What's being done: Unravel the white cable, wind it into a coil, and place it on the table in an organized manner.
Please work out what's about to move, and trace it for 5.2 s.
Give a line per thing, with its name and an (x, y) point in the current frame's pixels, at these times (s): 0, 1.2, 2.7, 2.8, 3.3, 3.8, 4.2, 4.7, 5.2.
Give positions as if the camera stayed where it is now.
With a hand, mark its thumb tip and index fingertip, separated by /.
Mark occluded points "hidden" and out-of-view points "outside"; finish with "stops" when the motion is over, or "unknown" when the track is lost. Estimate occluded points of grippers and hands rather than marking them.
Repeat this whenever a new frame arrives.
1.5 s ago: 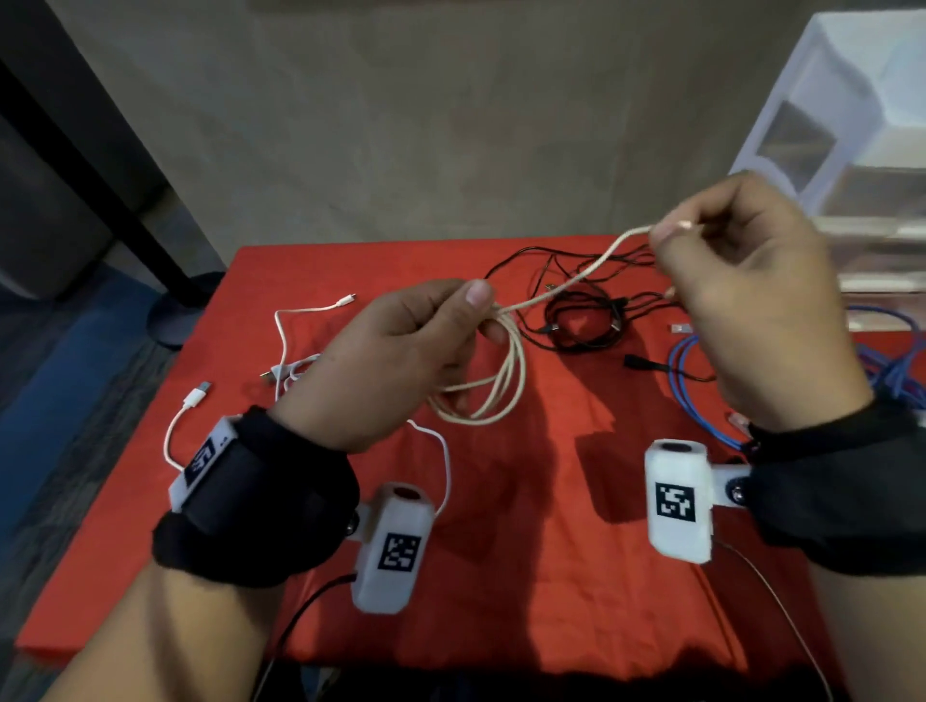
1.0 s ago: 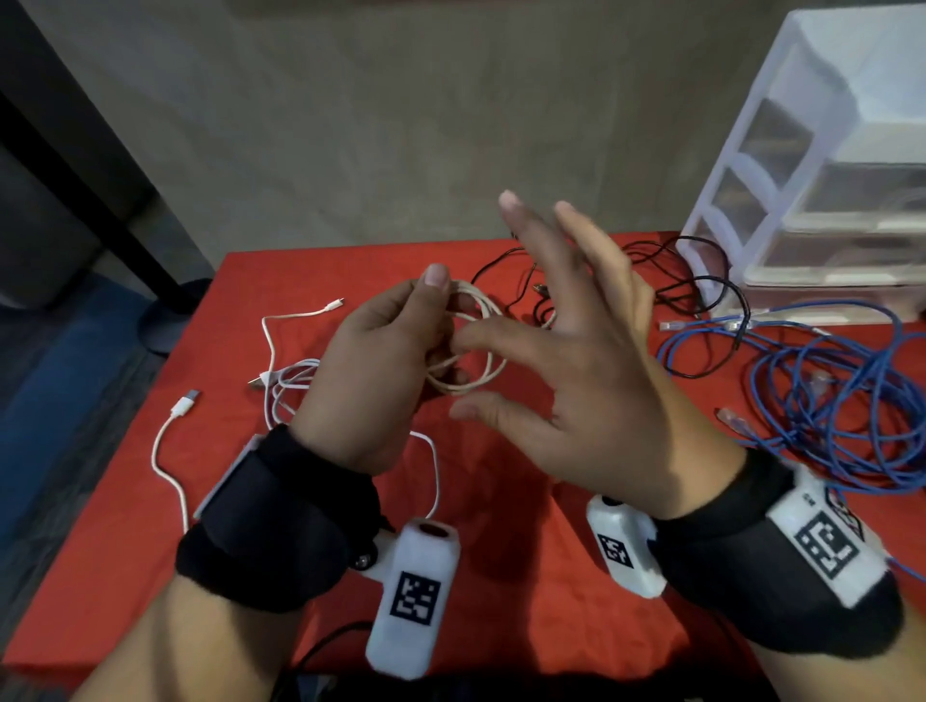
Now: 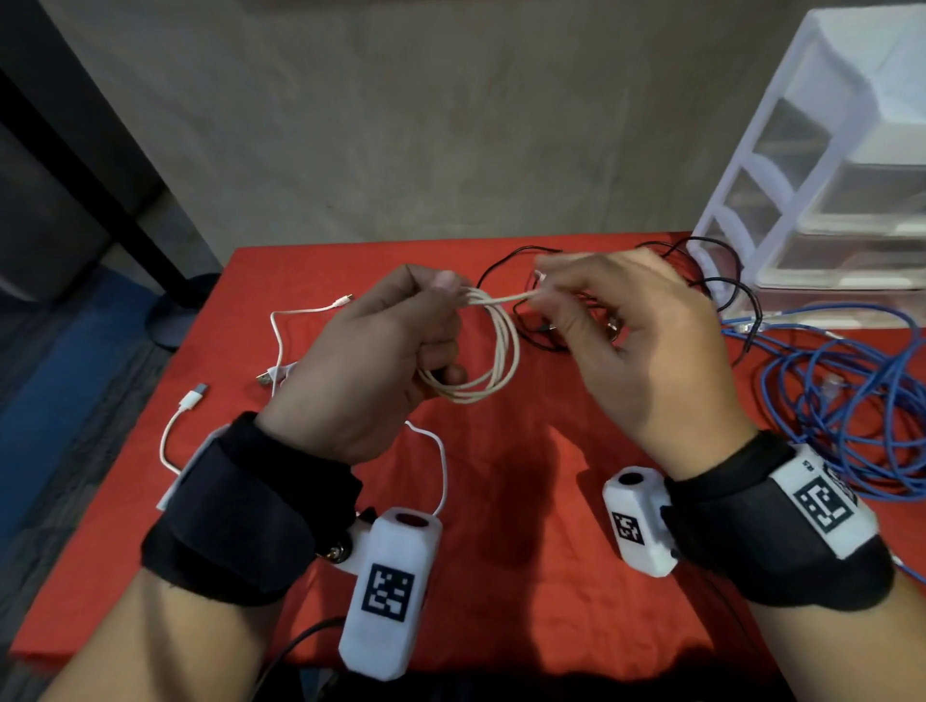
cream USB cable: (480, 344) (505, 309) (483, 294) (484, 297) (477, 305) (467, 307) (481, 305) (499, 298) (478, 341)
left hand: (462, 284)/(467, 294) (475, 264)/(477, 286) (439, 257)/(473, 271) (438, 261)/(476, 276) (427, 271)/(469, 288) (422, 267)/(461, 290) (430, 269)/(462, 287) (444, 268)/(472, 290) (448, 247)/(479, 322)
right hand: (545, 291)/(542, 302) (490, 349)/(485, 310) (541, 300)/(529, 289) (534, 308)/(523, 306) (513, 319)/(503, 322) (472, 367)/(479, 359) (506, 331)/(494, 342) (506, 334)/(491, 345) (508, 332)/(503, 355)

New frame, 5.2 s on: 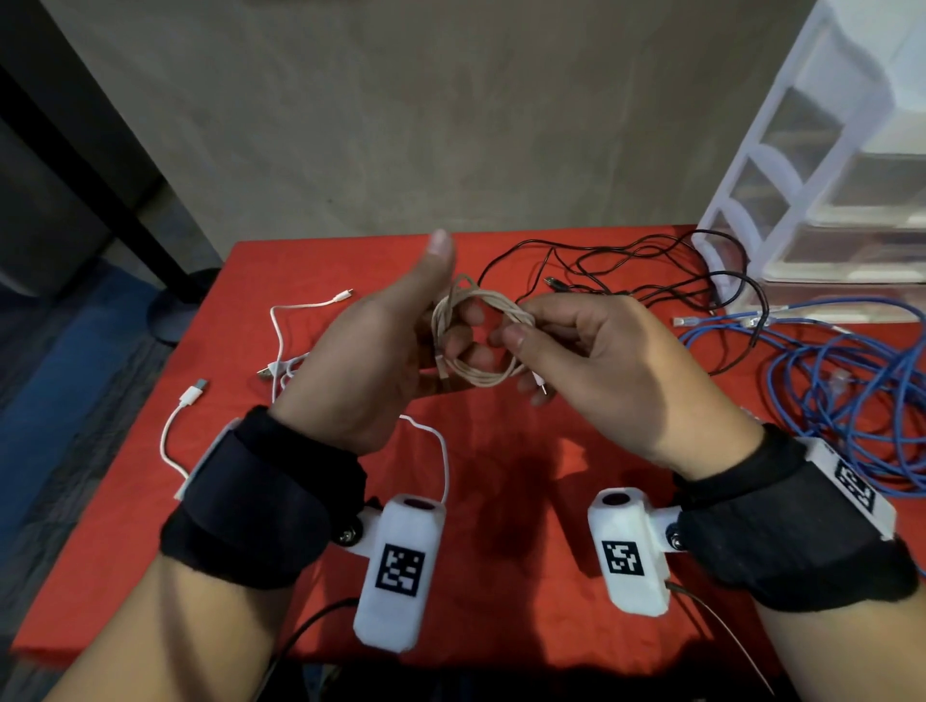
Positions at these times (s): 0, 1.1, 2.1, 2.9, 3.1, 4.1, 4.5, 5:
cream USB cable: (480, 336) (366, 415) (213, 519) (233, 470) (238, 459) stops
white USB cable: (446, 460) (446, 460) (443, 353) (534, 366) (583, 356) (542, 423) (550, 461) (600, 435)
left hand: (449, 240)/(481, 317) (310, 414)/(304, 417) (237, 303)/(222, 322) (448, 277)/(446, 288) (516, 345)/(521, 363) (428, 300)/(461, 334) (387, 274)/(393, 287) (484, 328)/(528, 352)
right hand: (511, 327)/(505, 350) (383, 425)/(383, 416) (209, 638)/(177, 559) (497, 260)/(495, 280) (596, 245)/(589, 276) (515, 315)/(502, 288) (516, 345)/(527, 366) (536, 294)/(536, 303)

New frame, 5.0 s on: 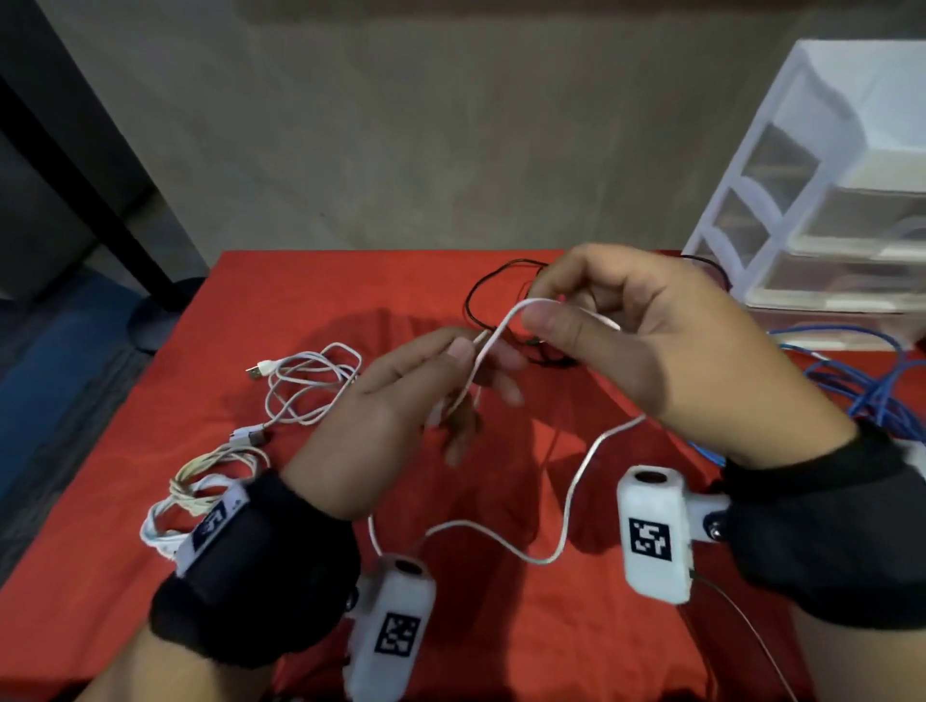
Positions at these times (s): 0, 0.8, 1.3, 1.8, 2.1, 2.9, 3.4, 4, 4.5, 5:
white USB cable: (586, 456) (516, 452) (536, 414) (527, 421) (522, 441) (514, 395) (429, 368) (507, 389) (409, 335) (514, 397)
left hand: (471, 343)/(514, 369) (538, 407)/(532, 419) (498, 350)/(486, 394) (499, 384)/(512, 369) (495, 332)/(533, 378) (456, 303)/(469, 338) (333, 245)/(376, 262) (481, 324)/(491, 365) (354, 253)/(383, 269) (490, 341)/(496, 396)
right hand: (524, 310)/(523, 319) (514, 315)/(503, 354) (531, 304)/(530, 338) (525, 306)/(516, 333) (518, 318)/(507, 345) (522, 296)/(502, 318) (445, 411)/(494, 444) (523, 318)/(541, 319) (475, 411)/(483, 446) (545, 316)/(570, 337)

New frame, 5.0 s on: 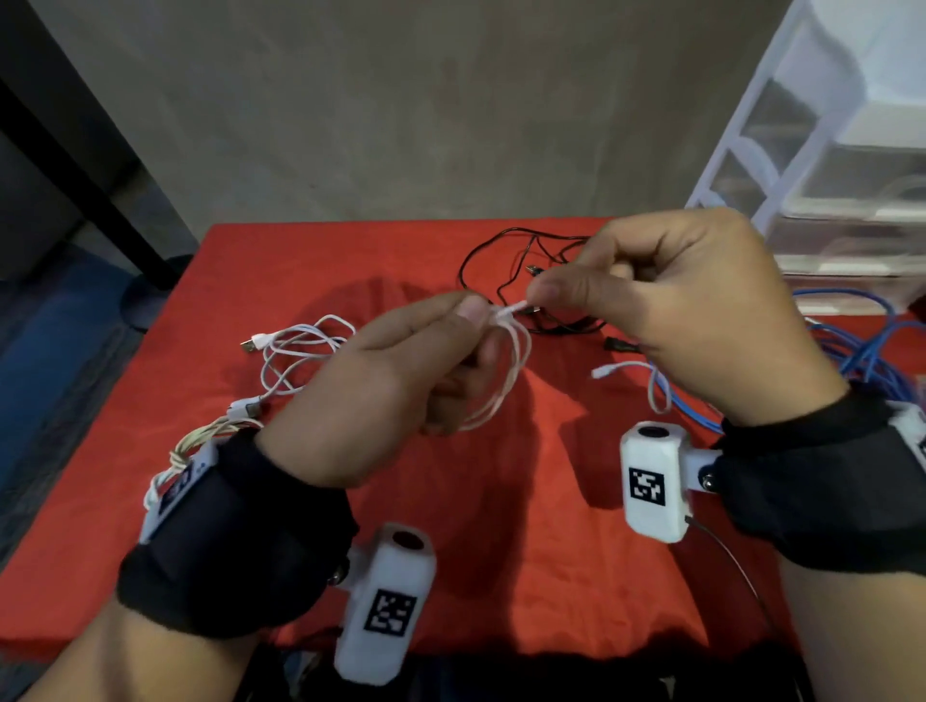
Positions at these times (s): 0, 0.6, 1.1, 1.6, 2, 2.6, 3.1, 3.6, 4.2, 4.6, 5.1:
white USB cable: (503, 362) (353, 263) (487, 329) (502, 344) (484, 319) (450, 290) (482, 350) (500, 377) (448, 295) (451, 294) (454, 309)
left hand: (478, 305)/(485, 360) (292, 221)/(295, 237) (464, 305)/(481, 366) (466, 296)/(504, 320) (456, 289)/(469, 338) (420, 286)/(430, 330) (463, 303)/(464, 359) (494, 352)/(507, 309) (426, 294)/(434, 297) (434, 283)/(435, 281) (416, 265)/(432, 307)
right hand: (533, 278)/(559, 301) (515, 339)/(499, 355) (496, 311)/(508, 314) (507, 271)/(512, 317) (514, 268)/(506, 306) (500, 307)/(458, 362) (493, 327)/(471, 291) (497, 345)/(501, 369) (466, 339)/(473, 321) (467, 313)/(465, 342) (514, 285)/(500, 291)

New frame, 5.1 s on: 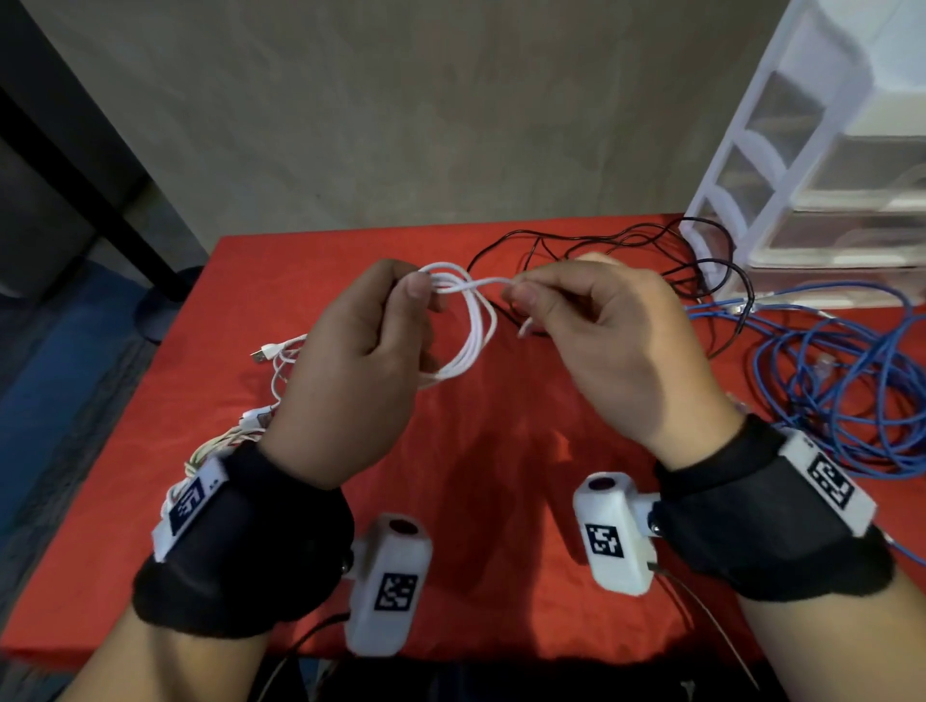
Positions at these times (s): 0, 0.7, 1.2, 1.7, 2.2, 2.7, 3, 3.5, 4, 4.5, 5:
white USB cable: (460, 316) (478, 317) (431, 293) (468, 289) (497, 312) (505, 311) (483, 322) (152, 463) (61, 431) (132, 452) (202, 413)
white USB cable: (284, 366) (284, 366) (284, 366) (284, 366) (284, 366) (284, 366) (284, 366) (284, 366) (244, 388) (374, 391) (493, 432)
left hand: (420, 274)/(438, 315) (442, 284)/(449, 299) (387, 250)/(404, 275) (444, 270)/(466, 291) (465, 284)/(476, 305) (463, 292)/(473, 309) (445, 301)/(456, 310) (264, 387)/(281, 377) (143, 396)/(144, 394) (227, 407)/(235, 407) (474, 418)/(473, 388)
right hand: (519, 290)/(506, 296) (506, 282)/(475, 330) (480, 358)/(477, 343) (510, 302)/(495, 289) (510, 330)/(505, 347) (499, 355)/(497, 351) (519, 317)/(503, 319) (316, 425)/(322, 409) (296, 404)/(271, 393) (409, 390)/(391, 388) (514, 375)/(505, 371)

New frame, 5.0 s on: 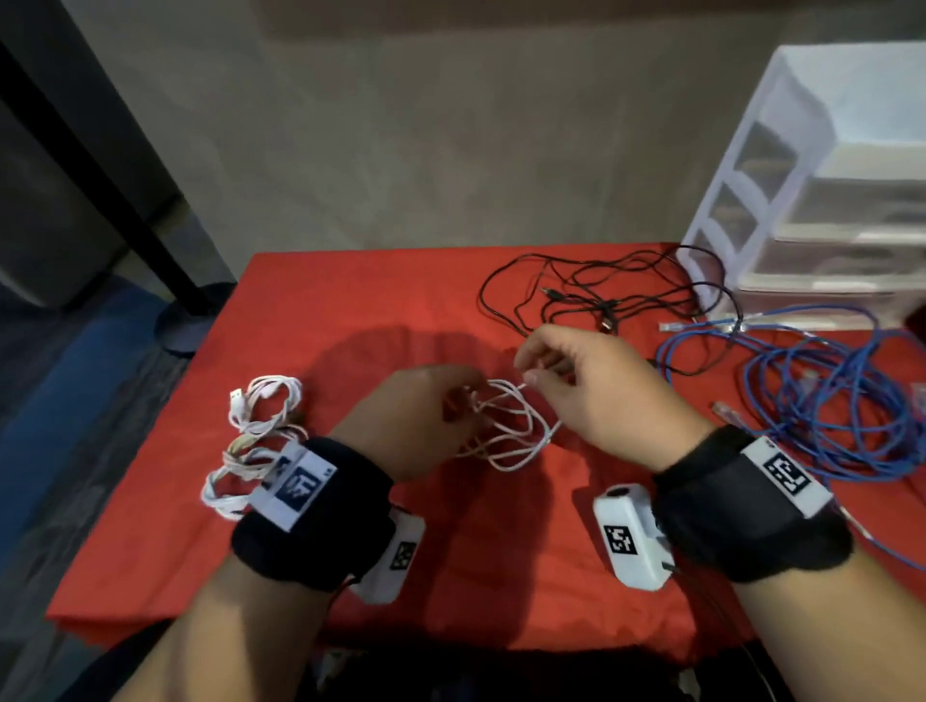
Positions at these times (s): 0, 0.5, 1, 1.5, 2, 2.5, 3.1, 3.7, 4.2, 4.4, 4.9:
white USB cable: (509, 423) (517, 428) (552, 298) (516, 406) (506, 330) (529, 379) (539, 376) (536, 364) (525, 379) stops
left hand: (489, 416)/(488, 391) (481, 399)/(478, 391) (347, 275)/(344, 294) (460, 321)/(468, 326) (407, 254)/(419, 277) (506, 310)/(493, 345) (499, 329)/(530, 310) (493, 323)/(488, 318) (498, 290)/(516, 335) (495, 306)/(515, 332) (497, 305)/(498, 333)
right hand: (526, 378)/(518, 374) (544, 389)/(526, 375) (682, 301)/(663, 302) (498, 343)/(502, 347) (523, 315)/(525, 340) (513, 311)/(524, 317) (532, 290)/(528, 311) (525, 296)/(515, 309) (524, 293)/(507, 298) (518, 295)/(507, 303) (507, 306)/(503, 322)

